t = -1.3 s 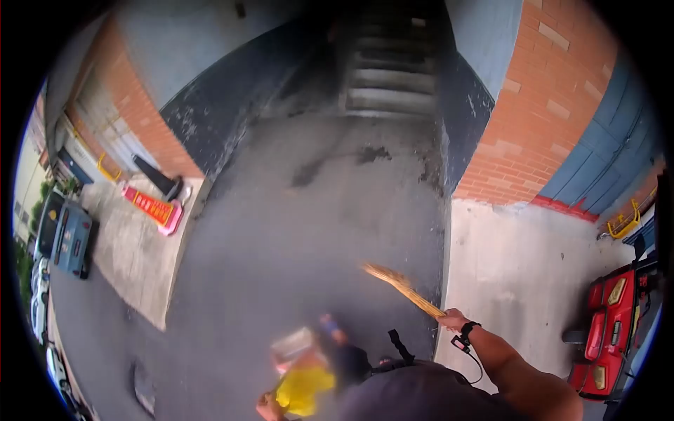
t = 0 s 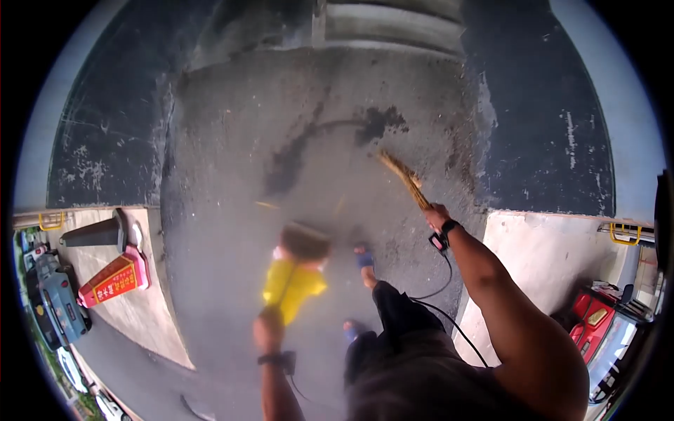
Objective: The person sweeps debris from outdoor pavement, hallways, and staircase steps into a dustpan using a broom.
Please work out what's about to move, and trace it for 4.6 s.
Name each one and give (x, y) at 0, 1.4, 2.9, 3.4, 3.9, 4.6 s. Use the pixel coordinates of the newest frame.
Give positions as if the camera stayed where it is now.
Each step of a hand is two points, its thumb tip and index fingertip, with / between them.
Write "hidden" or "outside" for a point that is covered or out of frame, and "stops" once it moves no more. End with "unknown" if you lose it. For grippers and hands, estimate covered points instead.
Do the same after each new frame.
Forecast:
straw hand broom: (404, 179) (272, 202) (283, 204) (268, 183) (148, 219) (99, 236)
long-handled red dustpan with yellow bag: (300, 253) (218, 273) (199, 264) (189, 274) (158, 292) (117, 279)
left hand: (276, 312)/(274, 308) (214, 324)/(214, 320) (205, 315)/(204, 315) (195, 333)/(196, 336) (171, 329)/(176, 331) (124, 304)/(129, 308)
right hand: (422, 210)/(425, 214) (302, 219)/(311, 220) (321, 210)/(330, 212) (306, 185)/(316, 186) (162, 205)/(165, 202) (105, 226)/(106, 222)

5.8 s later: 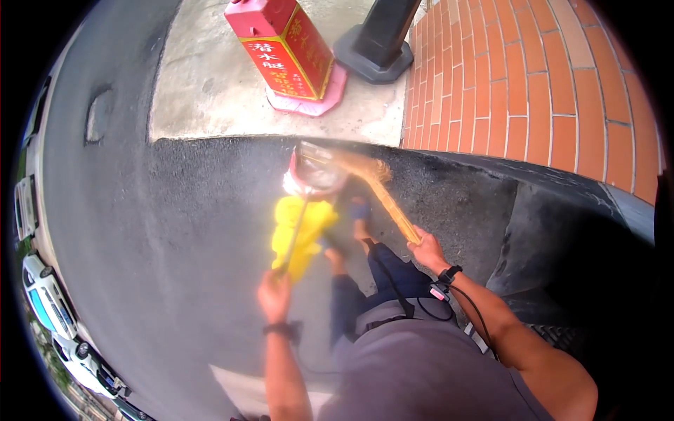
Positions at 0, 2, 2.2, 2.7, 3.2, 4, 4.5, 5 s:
straw hand broom: (377, 186) (417, 342) (418, 342) (447, 343) (491, 336) (540, 315) (548, 303) (560, 297)
long-handled red dustpan with yellow bag: (314, 179) (381, 258) (418, 289) (491, 288) (547, 275) (578, 275) (586, 264) (593, 264)
left hand: (286, 275)/(280, 272) (343, 268)/(334, 260) (414, 283)/(404, 281) (485, 287)/(479, 292) (548, 266)/(547, 267) (585, 270)/(585, 270) (593, 255)/(593, 255) (605, 257)/(604, 256)
right hand: (410, 244)/(416, 225) (392, 361)/(390, 363) (393, 360)/(391, 362) (428, 359)/(426, 360) (477, 353)/(476, 354) (532, 326)/(531, 327) (544, 311)/(544, 311) (560, 297)/(559, 297)

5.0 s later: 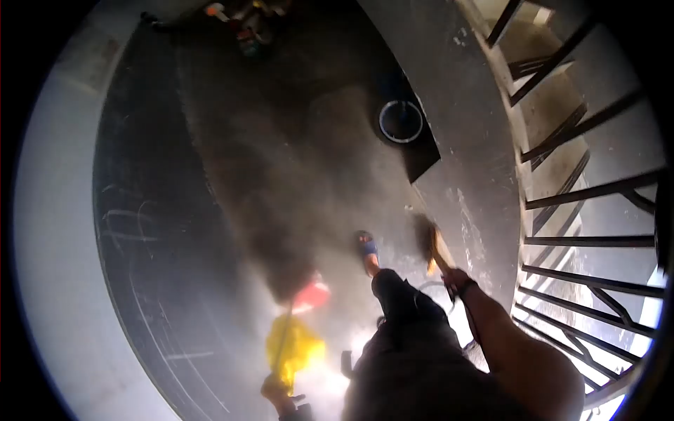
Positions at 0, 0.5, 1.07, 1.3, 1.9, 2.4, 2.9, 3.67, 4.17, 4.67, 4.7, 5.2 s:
straw hand broom: (437, 250) (328, 165) (309, 111) (317, 104) (254, 154) (261, 81) (267, 26) (293, 1) (277, 15) (260, 31) (261, 35) (222, 44)
long-handled red dustpan with yellow bag: (301, 293) (276, 232) (235, 179) (233, 160) (226, 147) (213, 100) (206, 49) (225, 38) (222, 38) (220, 38) (219, 38) (203, 47)
left hand: (275, 372)/(281, 379) (233, 302)/(236, 309) (204, 236)/(205, 242) (200, 216)/(202, 223) (201, 193)/(202, 197) (177, 130)/(180, 136) (181, 71)/(182, 76) (197, 47)/(196, 49) unknown
right hand: (442, 272)/(443, 280) (329, 188)/(331, 195) (322, 124)/(326, 129) (327, 120)/(331, 123) (273, 143)/(268, 147) (283, 80)/(286, 82) (280, 29)/(281, 32) (300, 6)/(300, 8) unknown

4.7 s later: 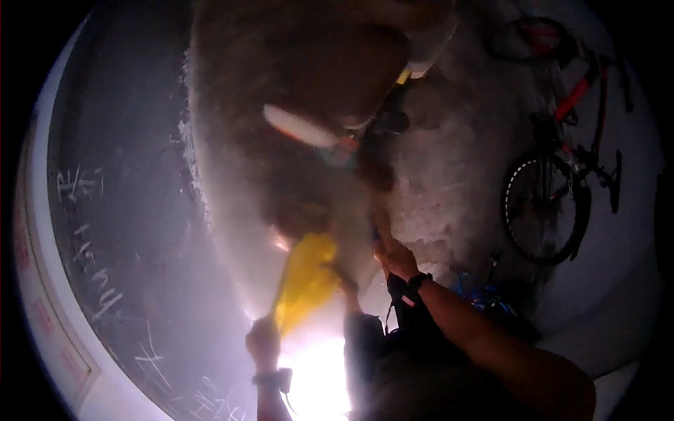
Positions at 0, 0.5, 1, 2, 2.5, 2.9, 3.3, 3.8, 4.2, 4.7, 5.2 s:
straw hand broom: (379, 200) (309, 261) (319, 238) (301, 293) (324, 287) (344, 280) (369, 272) (315, 307) (294, 330) (250, 360) (263, 400)
long-handled red dustpan with yellow bag: (301, 229) (268, 275) (267, 296) (272, 308) (287, 335) (299, 354) (311, 372) (319, 395) (323, 395) (340, 403) (354, 407)
left hand: (272, 323)/(270, 322) (266, 346)/(262, 341) (269, 351)/(265, 346) (269, 366)/(271, 368) unknown
right hand: (386, 254)/(383, 244) (364, 297)/(361, 290) (345, 271)/(348, 268) (340, 308)/(345, 305) unknown

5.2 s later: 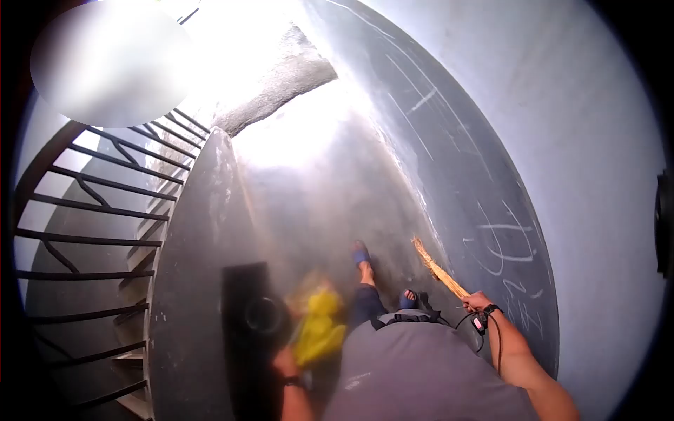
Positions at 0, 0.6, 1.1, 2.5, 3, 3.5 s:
straw hand broom: (438, 272) (389, 186) (358, 111) (261, 39) (250, 49) (253, 43)
long-handled red dustpan with yellow bag: (313, 299) (286, 243) (269, 167) (226, 45) stops
left hand: (287, 347)/(287, 353) (268, 289)/(265, 294) (247, 206)/(245, 208) (218, 49)/(216, 53) stops
right hand: (461, 297)/(464, 304) (418, 206)/(424, 212) (377, 120)/(382, 122) (271, 36)/(274, 36) (257, 44)/(260, 46) (262, 36)/(264, 37)

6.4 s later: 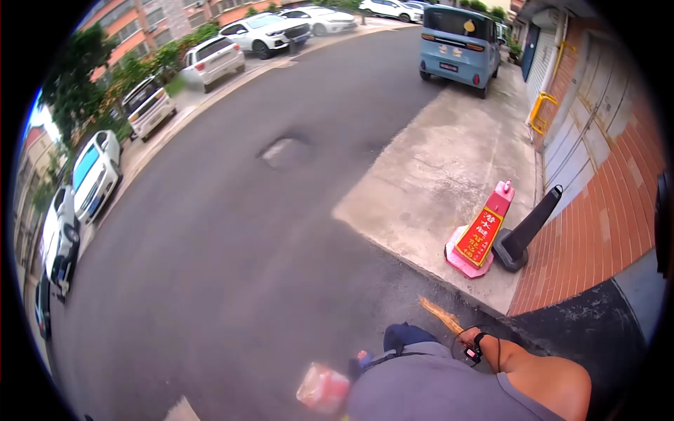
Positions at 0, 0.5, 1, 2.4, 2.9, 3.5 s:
straw hand broom: hidden hidden (349, 162) (374, 85) (375, 66) (375, 51)
long-handled red dustpan with yellow bag: hidden hidden (273, 218) (324, 89) (336, 69) (340, 58)

